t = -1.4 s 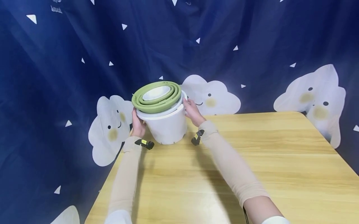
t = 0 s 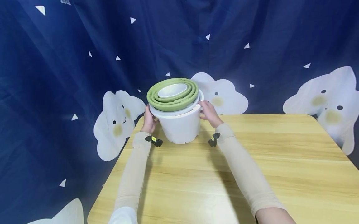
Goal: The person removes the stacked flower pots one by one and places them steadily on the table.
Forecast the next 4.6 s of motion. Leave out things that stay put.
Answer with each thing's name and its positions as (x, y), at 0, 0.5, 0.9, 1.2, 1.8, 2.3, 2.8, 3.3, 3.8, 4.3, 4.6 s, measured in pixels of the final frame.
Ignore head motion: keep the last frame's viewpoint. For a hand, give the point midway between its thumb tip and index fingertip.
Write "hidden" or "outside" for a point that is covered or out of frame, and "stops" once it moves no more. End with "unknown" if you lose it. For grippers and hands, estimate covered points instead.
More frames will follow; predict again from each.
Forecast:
large white flower pot with nested pots: (178, 119) (188, 122) stops
small white flower pot: (172, 91) (183, 92) (185, 91) (185, 91) (185, 91) (185, 91) (185, 91) (183, 91) (184, 91) (184, 89) (184, 87)
small green flower pot: (173, 98) (184, 100) stops
medium green flower pot: (173, 103) (184, 105) stops
left hand: (152, 103) (160, 106) (160, 103) stops
right hand: (198, 101) (210, 104) (213, 103) (212, 104) (213, 103) (218, 91) (197, 88) (191, 98) (189, 95) (191, 92) (191, 90)

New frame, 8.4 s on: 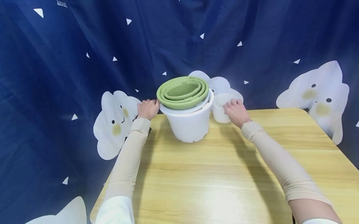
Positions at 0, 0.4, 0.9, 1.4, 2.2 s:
right hand: (226, 111) (225, 112) (224, 112) (222, 108) (202, 88)

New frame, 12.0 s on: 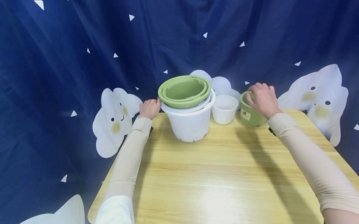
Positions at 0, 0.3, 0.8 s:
right hand: (248, 92) (234, 85) (201, 90)

